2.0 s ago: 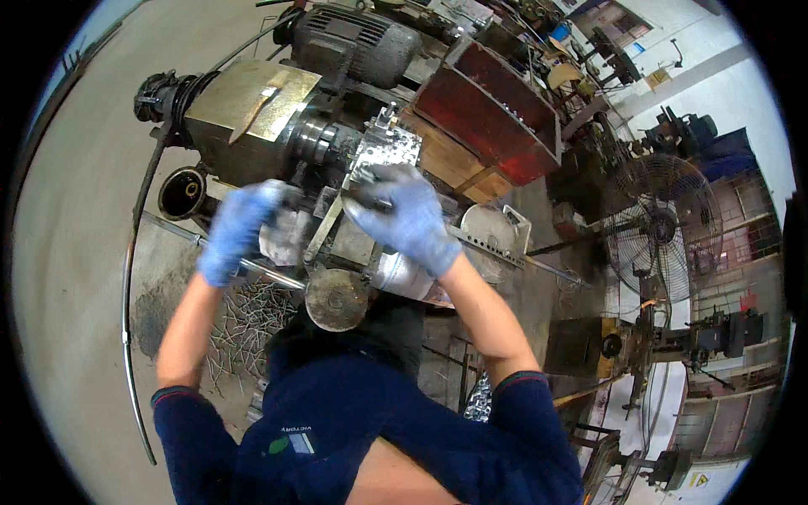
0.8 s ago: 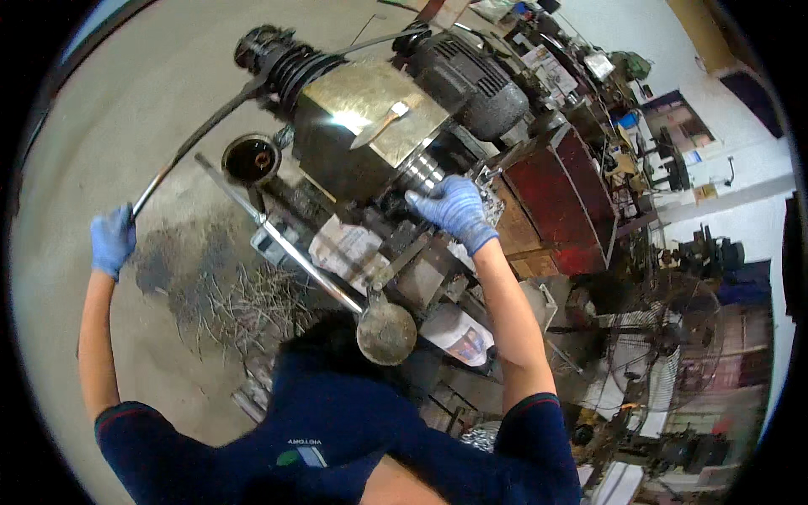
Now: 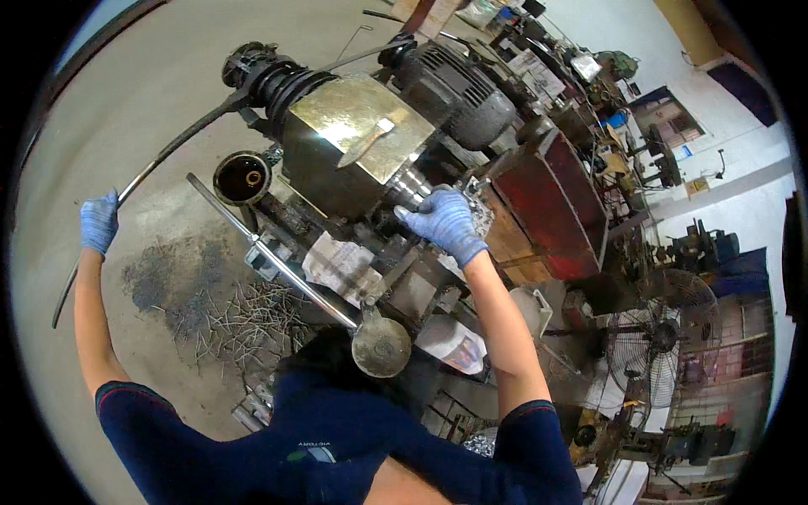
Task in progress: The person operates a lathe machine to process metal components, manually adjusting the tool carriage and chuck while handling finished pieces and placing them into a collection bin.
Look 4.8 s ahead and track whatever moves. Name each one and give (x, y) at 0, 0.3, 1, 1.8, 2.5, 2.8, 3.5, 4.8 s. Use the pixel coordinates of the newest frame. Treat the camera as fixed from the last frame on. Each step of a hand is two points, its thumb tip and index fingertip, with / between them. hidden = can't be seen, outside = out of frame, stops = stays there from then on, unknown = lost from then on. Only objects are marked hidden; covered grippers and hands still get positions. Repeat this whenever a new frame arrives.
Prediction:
long curved chuck lever: (141, 177) (155, 182) (182, 223) stops
cross-slide lever with round hub: (271, 258) (271, 258) (271, 258) (270, 262) (270, 257) (267, 257) (257, 249) (256, 244)
carriage feed lever with disc: (555, 355) (550, 353) (543, 351) (508, 395) (509, 396) (506, 401) (498, 398) (496, 399)
steel tool carriage block: (476, 215) (476, 215) (426, 212) (451, 225) (453, 227) (456, 226) (459, 226) (468, 232)
left hand: (110, 208)/(112, 205) (167, 184)/(161, 178) (218, 229)/(215, 219) (222, 185)/(225, 192) (227, 187)/(228, 191) (227, 186)/(228, 191) (219, 184)/(224, 187) (220, 183)/(224, 185)
right hand: (399, 217)/(424, 213) (429, 224)/(445, 221) (540, 362)/(555, 353) (503, 470)/(506, 477) (499, 470)/(505, 476) (498, 472)/(503, 478) (491, 476)/(495, 483) (486, 479)/(489, 485)

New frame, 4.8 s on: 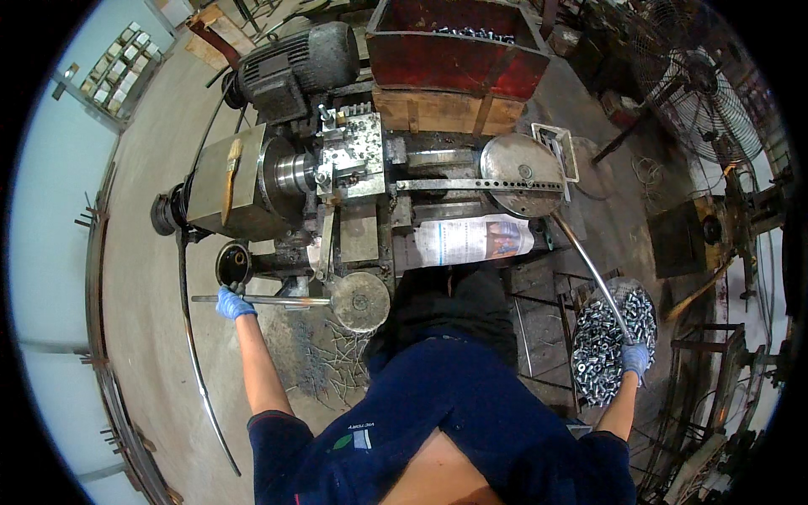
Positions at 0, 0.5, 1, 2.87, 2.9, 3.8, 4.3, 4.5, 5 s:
long curved chuck lever: (187, 322) (187, 322) (187, 322) (187, 322) (187, 322) (189, 302) (193, 290) stops
carriage feed lever with disc: (582, 254) (580, 254) (580, 252) (599, 170) stops
left hand: (223, 285)/(227, 283) (222, 285)/(227, 283) (222, 286)/(227, 282) (206, 313)/(206, 312) (193, 320)/(194, 320) (211, 298)/(209, 305) (209, 290)/(207, 298) (204, 293)/(209, 299) (198, 291)/(202, 299)
right hand: (627, 345)/(635, 349) (625, 349)/(633, 352) (618, 337)/(628, 340) (313, 186)/(326, 161) (307, 190)/(320, 167) (293, 188)/(315, 171) (421, 71)/(438, 49) (472, 181)/(485, 168) (594, 303)/(602, 311)

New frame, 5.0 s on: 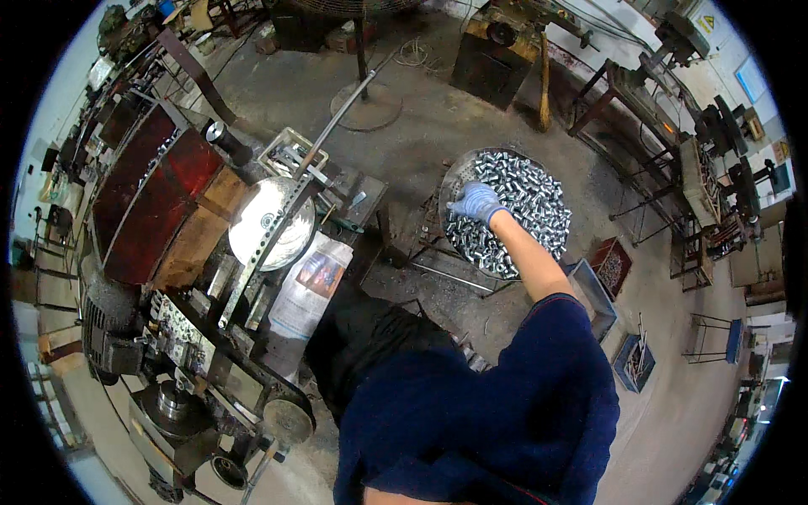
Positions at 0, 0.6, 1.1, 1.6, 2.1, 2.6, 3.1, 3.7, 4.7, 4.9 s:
wooden-handled brush: (149, 442) (149, 442) (149, 442) (149, 442) (149, 442) (149, 442) (149, 442) (149, 442) (180, 402) (194, 413)
small metal workpiece: hidden (443, 218) (246, 400) (208, 428) (194, 446) (177, 385) (173, 392) stops
left hand: outside outside (240, 384)/(257, 378) (205, 420)/(214, 406) (188, 442)/(196, 423) outside outside outside (185, 412)/(182, 408) (191, 421)/(190, 418)
right hand: (449, 208)/(465, 202) (432, 222)/(443, 208) (278, 417)/(246, 403) (242, 440)/(227, 432) (217, 449)/(207, 444) (193, 397)/(186, 374) (193, 409)/(181, 386) (195, 411)/(189, 381) (327, 300)/(328, 293) (327, 298)/(328, 291)

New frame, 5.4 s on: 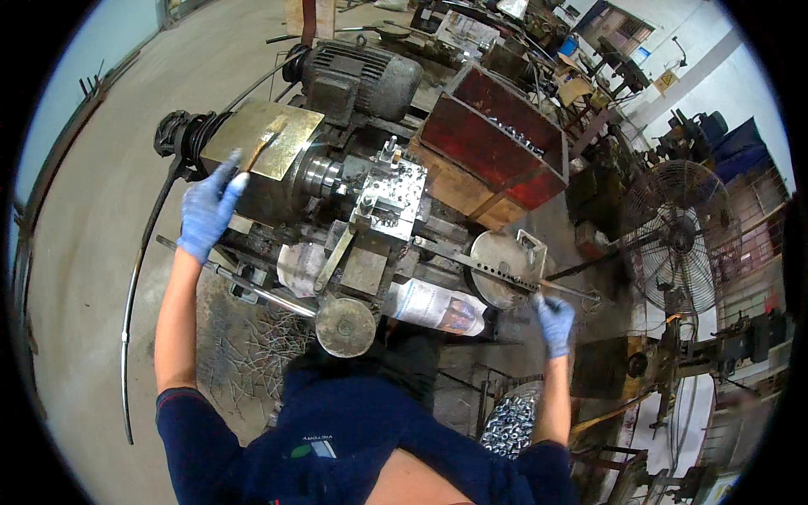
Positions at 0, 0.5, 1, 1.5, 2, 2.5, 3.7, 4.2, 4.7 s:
carriage feed lever with disc: (562, 289) (551, 303) (538, 343) (532, 344) (533, 345) (532, 345) (529, 351) stops
left hand: (234, 176)/(231, 156) (236, 288)/(229, 285) (203, 275)/(201, 273) (192, 236)/(193, 247) stops
right hand: (536, 302)/(543, 300) (550, 314)/(566, 304) (559, 390)/(567, 392) (550, 421)/(556, 424) (546, 424)/(554, 428) (545, 424)/(554, 429) (539, 430)/(549, 435) stops

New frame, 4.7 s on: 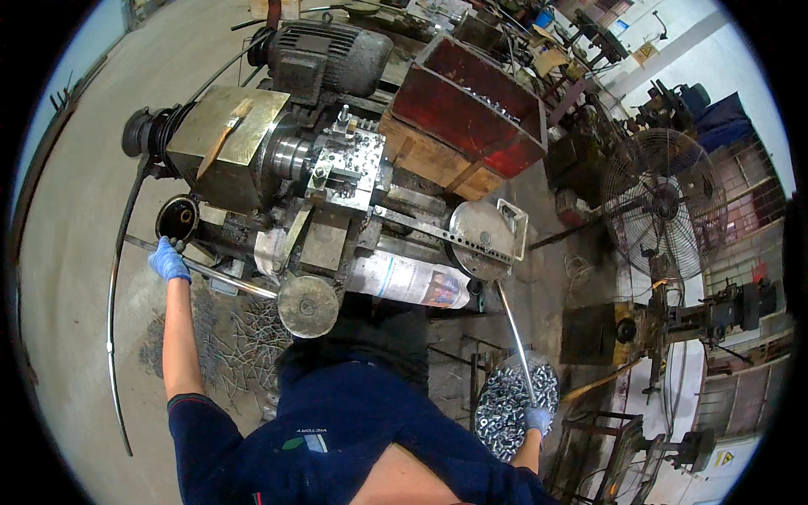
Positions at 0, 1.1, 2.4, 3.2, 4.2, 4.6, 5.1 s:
long curved chuck lever: (112, 290) (112, 290) (112, 290) (139, 274) (149, 201) stops
carriage feed lever with disc: (511, 323) (528, 307) (543, 267) stops
left hand: (163, 234)/(168, 237) (162, 242)/(166, 245) (186, 272)/(183, 267) (149, 293)/(140, 299) (238, 237)/(238, 237) (234, 235)/(231, 237) (244, 238)/(235, 242)
right hand: (530, 407)/(538, 413) (539, 324)/(549, 324) (381, 192)/(393, 181) (283, 172)/(306, 163) (505, 357)/(512, 364) (523, 367)/(531, 371) (522, 360)/(533, 362)

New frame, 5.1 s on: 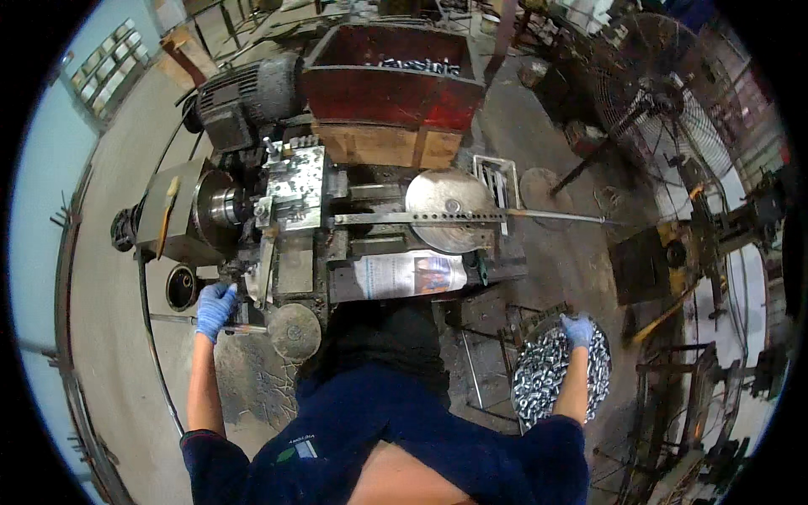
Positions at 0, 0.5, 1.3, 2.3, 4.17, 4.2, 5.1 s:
long curved chuck lever: (149, 335) (149, 335) (149, 335) (146, 365) (139, 361) stops
carriage feed lever with disc: (545, 215) (545, 215) (545, 215) (545, 215) (540, 213) (541, 213) (542, 270)
steel tool carriage block: (294, 187) (294, 187) (294, 187) (294, 187) (335, 181) (337, 181) (316, 187)
small metal workpiece: (567, 316) (338, 269) (260, 229) (258, 198) (244, 203) (244, 203) hidden
left hand: (233, 288)/(229, 294) (317, 267)/(345, 275) (189, 275)/(203, 267) (154, 389)/(152, 388) (163, 262)/(150, 237) (157, 272)/(146, 253) (197, 329)/(196, 328)
right hand: (558, 316)/(572, 314) (341, 309)/(334, 292) (253, 256)/(262, 239) (239, 229)/(260, 207) (536, 218)/(552, 200) (542, 221)/(557, 203) (591, 329)/(601, 329)

